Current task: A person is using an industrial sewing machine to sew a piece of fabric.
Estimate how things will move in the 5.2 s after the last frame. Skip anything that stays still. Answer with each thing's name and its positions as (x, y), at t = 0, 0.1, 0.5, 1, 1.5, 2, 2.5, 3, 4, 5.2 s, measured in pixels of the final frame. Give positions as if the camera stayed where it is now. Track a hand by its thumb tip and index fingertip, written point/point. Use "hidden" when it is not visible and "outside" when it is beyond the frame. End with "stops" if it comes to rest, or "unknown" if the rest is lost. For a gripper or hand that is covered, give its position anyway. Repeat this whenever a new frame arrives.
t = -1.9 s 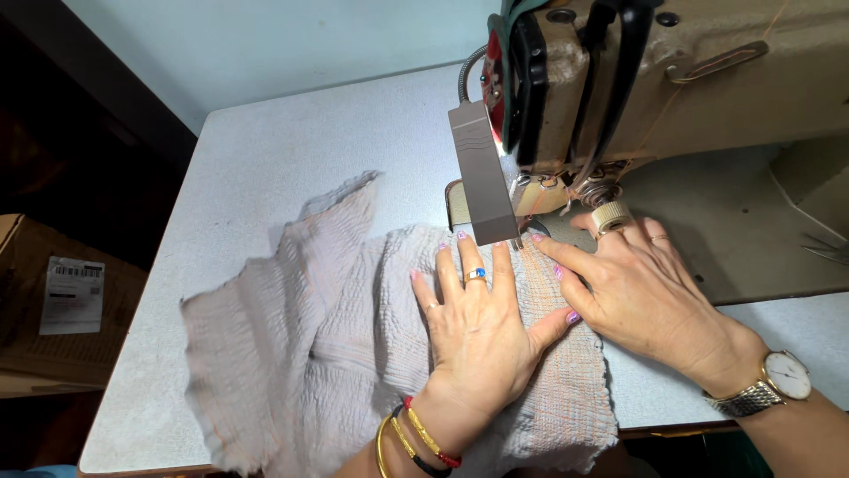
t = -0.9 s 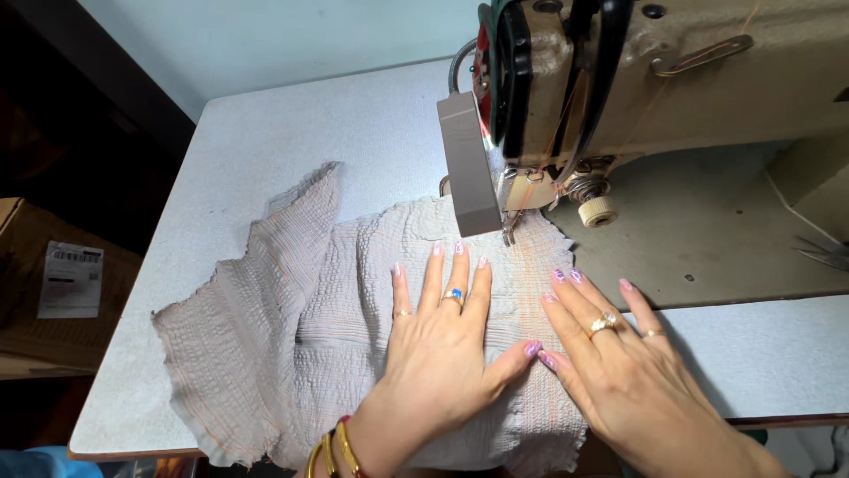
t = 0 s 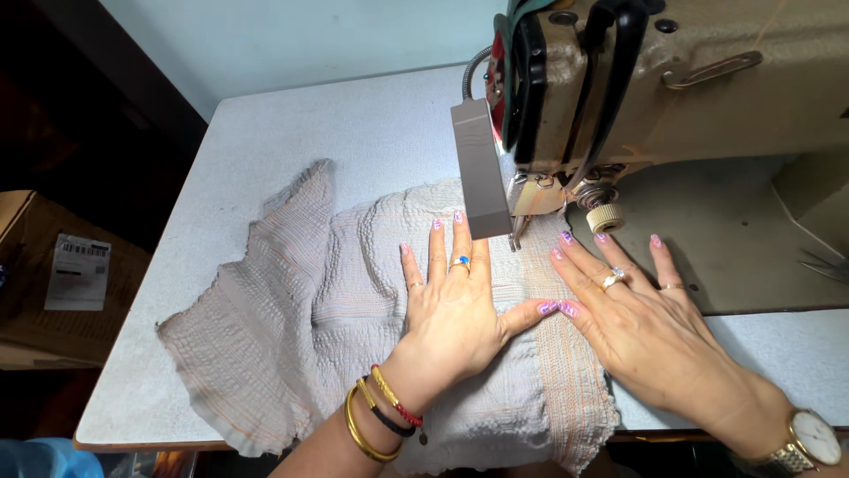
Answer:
gray crinkled fabric with orange stitching: (382, 319) (383, 313) (384, 297) (387, 274) (387, 267) (384, 255) (387, 234) (389, 202) (397, 172) (396, 133)
left hand: (548, 308)/(477, 230) (545, 301)/(478, 236) (544, 283)/(479, 199) (545, 259)/(468, 174) (552, 353)/(490, 254) (551, 336)/(488, 225) (542, 306)/(498, 199) (535, 270)/(497, 171) (536, 294)/(528, 214) (486, 224)/(501, 196)
right hand: (573, 317)/(555, 259) (572, 310)/(554, 255) (565, 286)/(549, 230) (557, 250)/(539, 214) (574, 332)/(550, 278) (573, 313)/(549, 261) (566, 279)/(544, 231) (558, 243)/(539, 218) (578, 260)/(539, 259) (586, 248)/(534, 242)

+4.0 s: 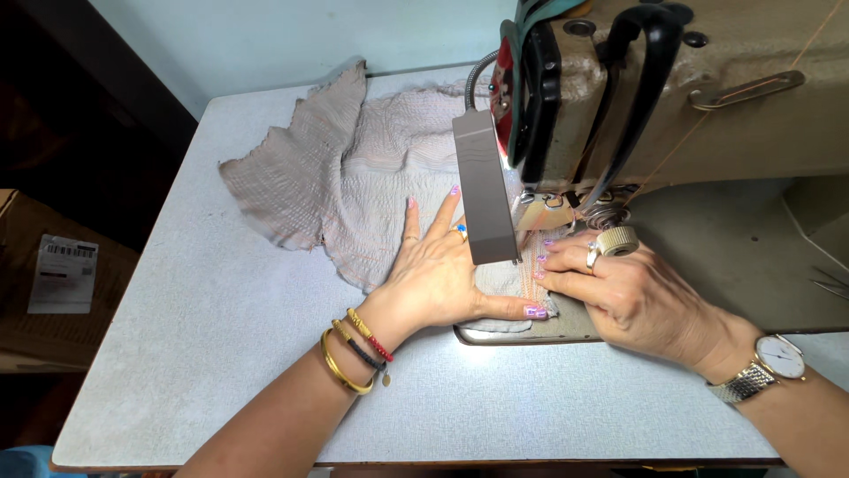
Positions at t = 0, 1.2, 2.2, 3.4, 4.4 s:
gray crinkled fabric with orange stitching: (391, 183) (391, 141) (362, 155) (532, 406) (613, 410)
left hand: (538, 318)/(530, 228) (485, 237)/(501, 206) (428, 211)/(397, 166) (502, 372)/(490, 308) (559, 347)/(506, 261)
right hand: (582, 279)/(542, 277) (591, 267)/(536, 260) (600, 286)/(551, 278) (623, 352)/(597, 320) (634, 281)/(600, 251)

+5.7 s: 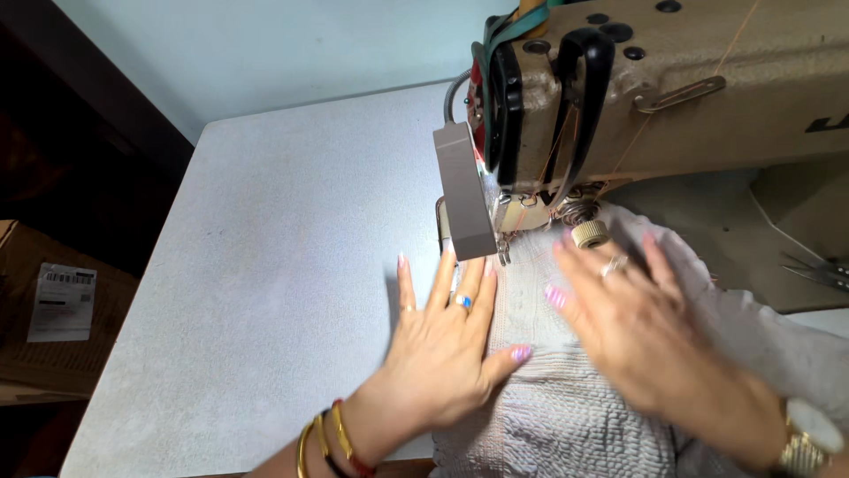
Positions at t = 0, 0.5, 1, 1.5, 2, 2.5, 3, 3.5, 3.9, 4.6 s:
gray crinkled fabric with orange stitching: (630, 372) (637, 364) (634, 344) (636, 329) (638, 307) (646, 285) (656, 277) (654, 261) (650, 237) (639, 234)
left hand: (531, 348)/(492, 265) (546, 375)/(491, 277) (545, 345)/(484, 259) (542, 313)/(486, 225) (532, 281)/(516, 204) (534, 281)/(532, 208) (545, 368)/(482, 271) (537, 347)/(484, 243) (526, 318)/(492, 221) (511, 324)/(487, 243)
right hand: (557, 301)/(552, 247) (565, 328)/(550, 269) (560, 294)/(545, 239) (554, 265)/(542, 226) (551, 236)/(544, 213) (560, 219)/(588, 236) (539, 320)/(525, 262) (536, 292)/(521, 241) (526, 264)/(518, 228) (527, 333)/(542, 340)

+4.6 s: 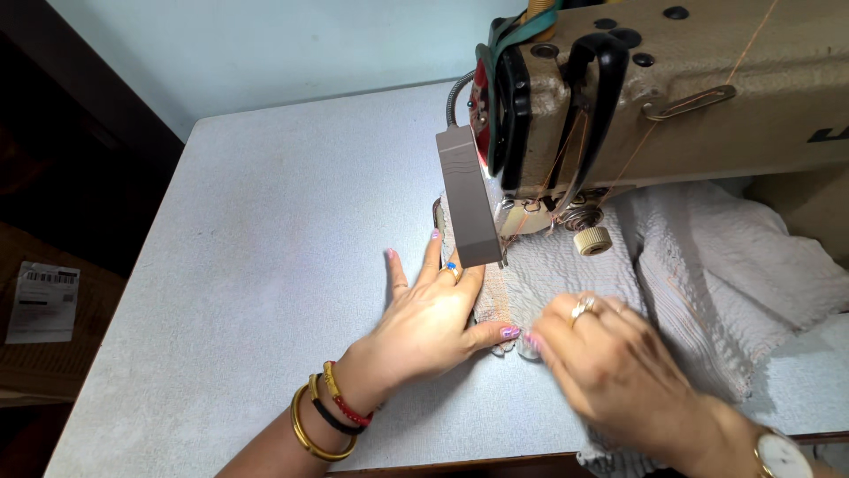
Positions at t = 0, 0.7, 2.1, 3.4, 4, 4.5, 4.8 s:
gray crinkled fabric with orange stitching: (643, 242) (641, 241) (633, 205) (353, 234) (343, 366) (358, 404) (360, 401)
left hand: (513, 330)/(488, 247) (516, 335)/(491, 250) (506, 280)/(490, 213) (416, 319)/(400, 346) (526, 416)/(483, 282) (575, 406)/(489, 277) (571, 394)/(483, 272)
right hand: (530, 341)/(545, 348) (539, 328)/(539, 260) (535, 250)/(557, 250) (578, 219)/(599, 236) (532, 326)/(520, 286) (548, 313)/(528, 281) (551, 304)/(526, 275)

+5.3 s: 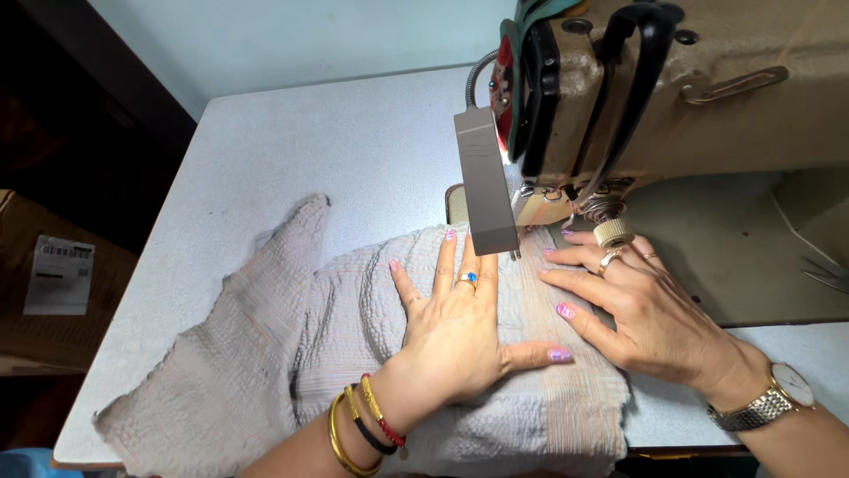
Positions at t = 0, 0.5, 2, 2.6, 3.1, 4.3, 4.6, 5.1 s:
gray crinkled fabric with orange stitching: (361, 372) (364, 347) (370, 310) (373, 277) (382, 246) (385, 220) (389, 205) (394, 183)
left hand: (568, 354)/(488, 229) (559, 326)/(493, 212) (557, 363)/(496, 265) (549, 320)/(502, 227) (543, 293)/(519, 207) (553, 346)/(496, 233) (545, 331)/(500, 221) (536, 295)/(492, 189)
right hand: (565, 309)/(543, 280) (566, 305)/(543, 260) (560, 341)/(543, 287) (553, 303)/(538, 255) (547, 277)/(533, 231) (561, 314)/(538, 263) (556, 297)/(538, 247) (558, 264)/(532, 219)

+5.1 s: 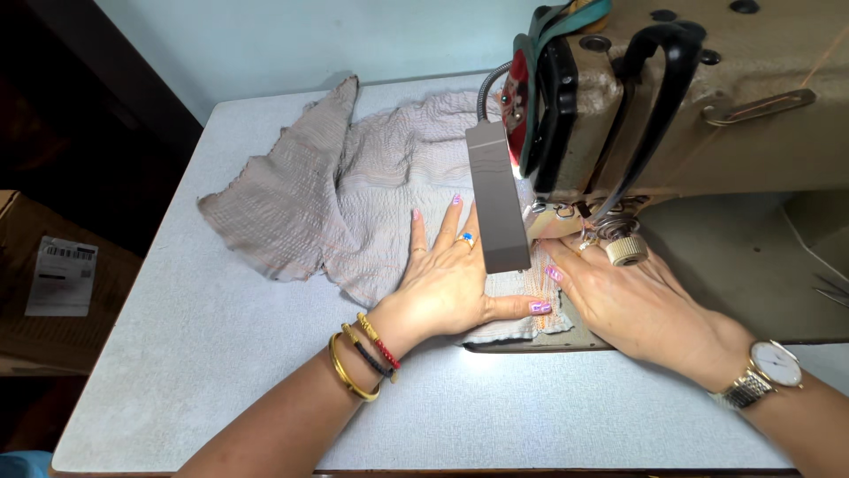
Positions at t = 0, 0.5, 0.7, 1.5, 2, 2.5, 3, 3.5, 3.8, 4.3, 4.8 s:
gray crinkled fabric with orange stitching: (401, 193) (406, 171) (401, 167) (401, 148) (405, 149) (344, 206) (381, 393) (623, 420) (638, 430) (646, 416) (650, 384)
left hand: (544, 309)/(500, 199) (537, 285)/(514, 191) (517, 301)/(516, 200) (517, 253)/(517, 188) (471, 180)/(474, 140) (435, 250)/(390, 215) (459, 285)/(495, 259) (527, 375)/(517, 292) (551, 380)/(519, 286) (548, 356)/(514, 272) (543, 322)/(514, 244)
right hand: (566, 277)/(539, 231) (578, 278)/(548, 277) (574, 293)/(545, 298) (573, 270)/(543, 280) (580, 269)/(536, 270) (505, 354)/(475, 328) (553, 405)/(547, 434) (663, 315)/(667, 329) (668, 300)/(669, 314) (668, 280)/(666, 295) (678, 230)/(666, 244)

